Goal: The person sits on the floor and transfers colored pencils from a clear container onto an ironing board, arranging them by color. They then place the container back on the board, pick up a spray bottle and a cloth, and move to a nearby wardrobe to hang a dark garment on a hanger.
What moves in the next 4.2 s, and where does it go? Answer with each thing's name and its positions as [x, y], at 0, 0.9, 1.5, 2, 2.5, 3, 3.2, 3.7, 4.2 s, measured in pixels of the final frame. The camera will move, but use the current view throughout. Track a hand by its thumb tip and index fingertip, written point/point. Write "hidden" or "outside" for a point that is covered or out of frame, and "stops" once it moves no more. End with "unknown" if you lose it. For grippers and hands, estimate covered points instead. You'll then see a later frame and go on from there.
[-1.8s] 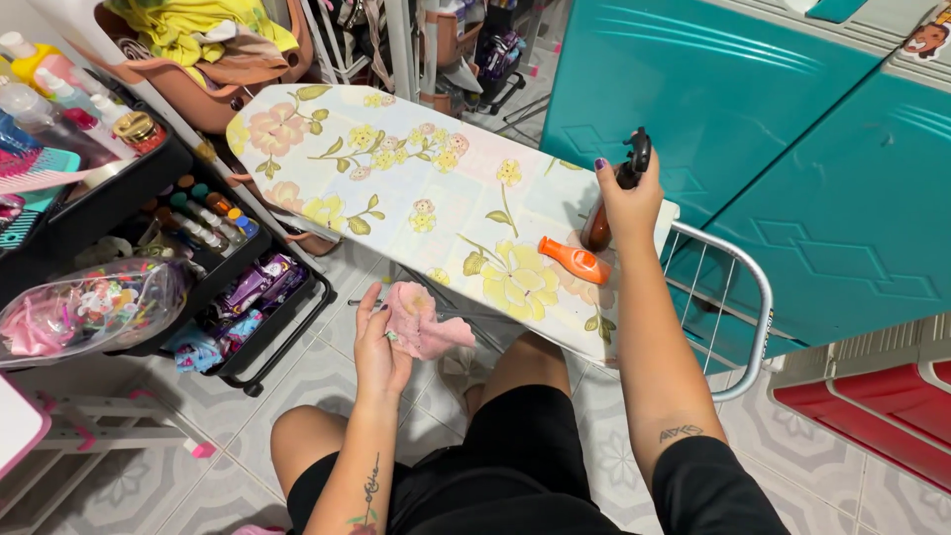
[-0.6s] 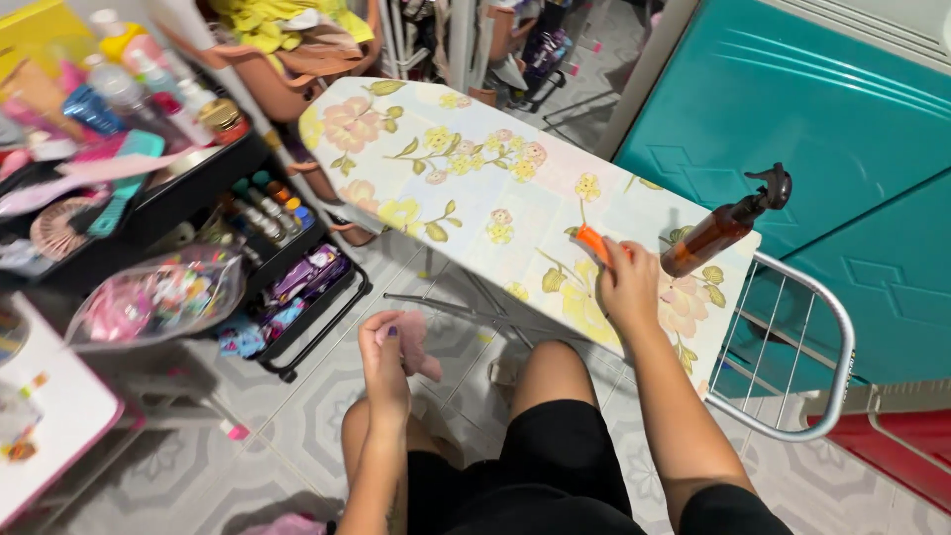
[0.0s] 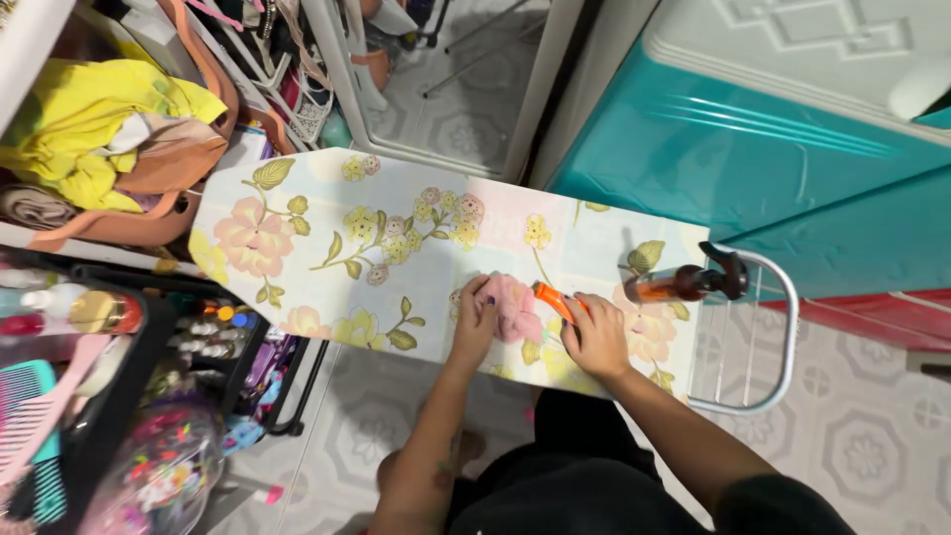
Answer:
small orange bottle: [559, 305] [841, 404] [899, 409] [915, 421] outside outside outside outside outside
green and pink cleaning cloth: [511, 308] [487, 349] [608, 397] [703, 404] outside outside outside outside outside
left hand: [494, 304]/[483, 279] [546, 352]/[528, 327] [612, 369]/[590, 370] [705, 385]/[681, 384] outside outside outside outside outside
right hand: [568, 324]/[569, 298] [820, 416]/[818, 382] [870, 401]/[868, 387] [884, 412]/[874, 397] outside outside outside outside outside

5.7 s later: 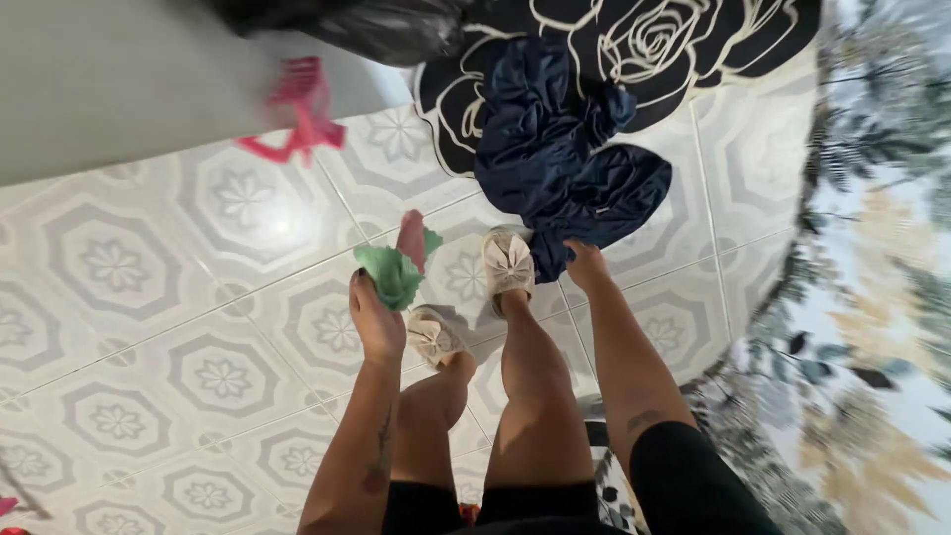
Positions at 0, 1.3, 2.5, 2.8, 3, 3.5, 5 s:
green and pink cleaning cloth: [397, 265] [505, 403] outside hidden hidden hidden [306, 332]
dark navy garment: [562, 160] [494, 246] [375, 267] hidden hidden hidden [462, 287]
left hand: [363, 275]/[377, 270] [514, 344]/[510, 315] outside unknown
right hand: [566, 254]/[561, 233] [557, 399]/[607, 293] [317, 413]/[275, 380] unknown

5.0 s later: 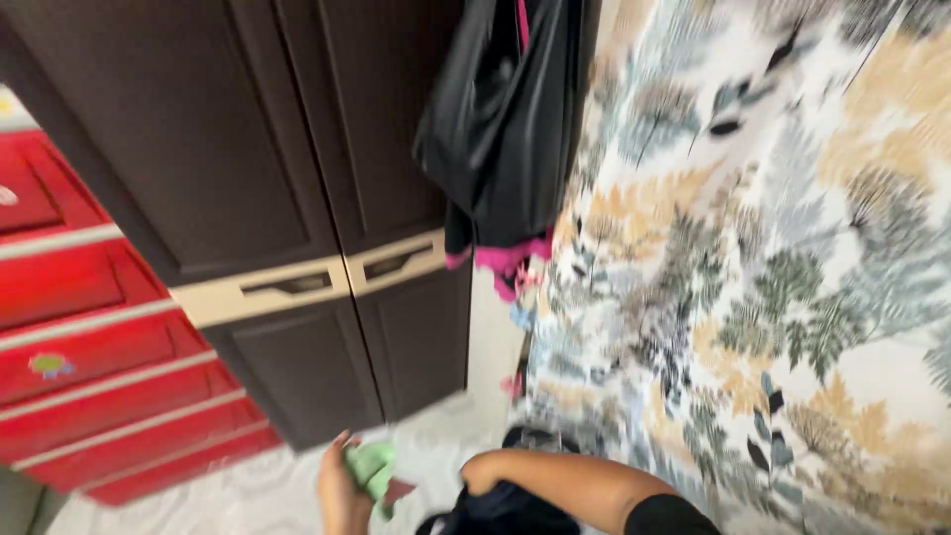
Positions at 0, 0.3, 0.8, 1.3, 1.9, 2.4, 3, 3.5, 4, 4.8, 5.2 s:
green and pink cleaning cloth: [376, 474] [342, 385] [302, 319] [366, 283] [424, 291] [453, 312] [506, 243] [423, 284] [504, 299] [532, 260] [407, 115]
dark navy garment: [498, 513] [374, 264] outside outside outside outside outside [762, 55] [671, 178] [763, 386] outside
left hand: [334, 437]/[345, 426] [282, 339]/[296, 321] [231, 267]/[257, 236] [328, 244]/[345, 229] [401, 248]/[411, 239] [440, 267]/[450, 261] [508, 199]/[511, 177] [416, 233]/[418, 226] [526, 283]/[515, 232] [593, 236]/[620, 188] [403, 32]/outside
right hand: [471, 500]/[471, 495] [390, 183]/[373, 179] outside outside [614, 70]/[643, 62] [605, 252]/[628, 243] [624, 161]/[644, 152] [479, 296]/[516, 276] [634, 290]/[624, 270] [634, 212]/[652, 192] [747, 2]/outside

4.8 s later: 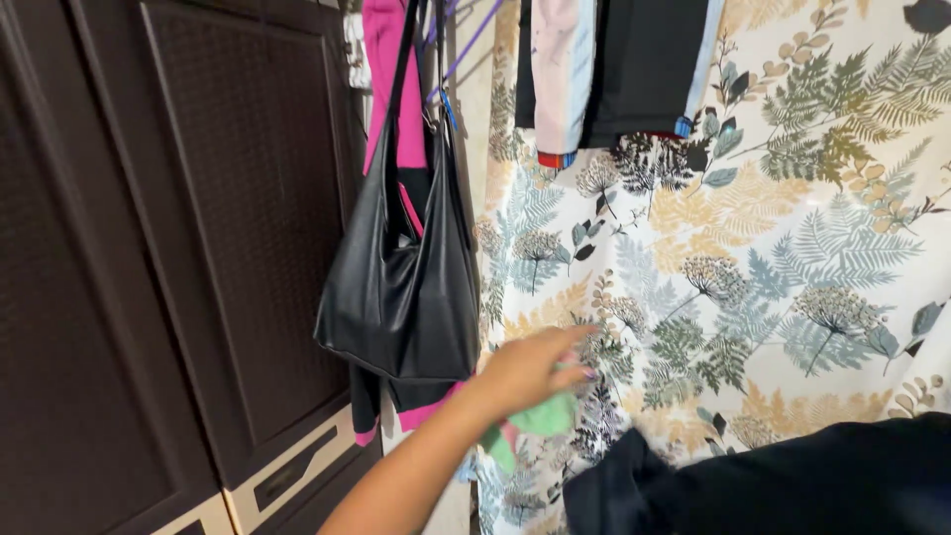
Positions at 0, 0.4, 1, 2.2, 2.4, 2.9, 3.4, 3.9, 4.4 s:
green and pink cleaning cloth: [535, 416] [388, 292] [360, 302] hidden hidden hidden hidden hidden hidden
dark navy garment: [758, 483] [856, 262] [597, 85] hidden hidden hidden hidden hidden hidden
left hand: [589, 379]/[596, 330] [384, 218]/[373, 187] [316, 216]/[322, 204] unknown
right hand: [588, 344]/[589, 323] [639, 190]/[645, 168] [563, 141]/[560, 126] outside unknown

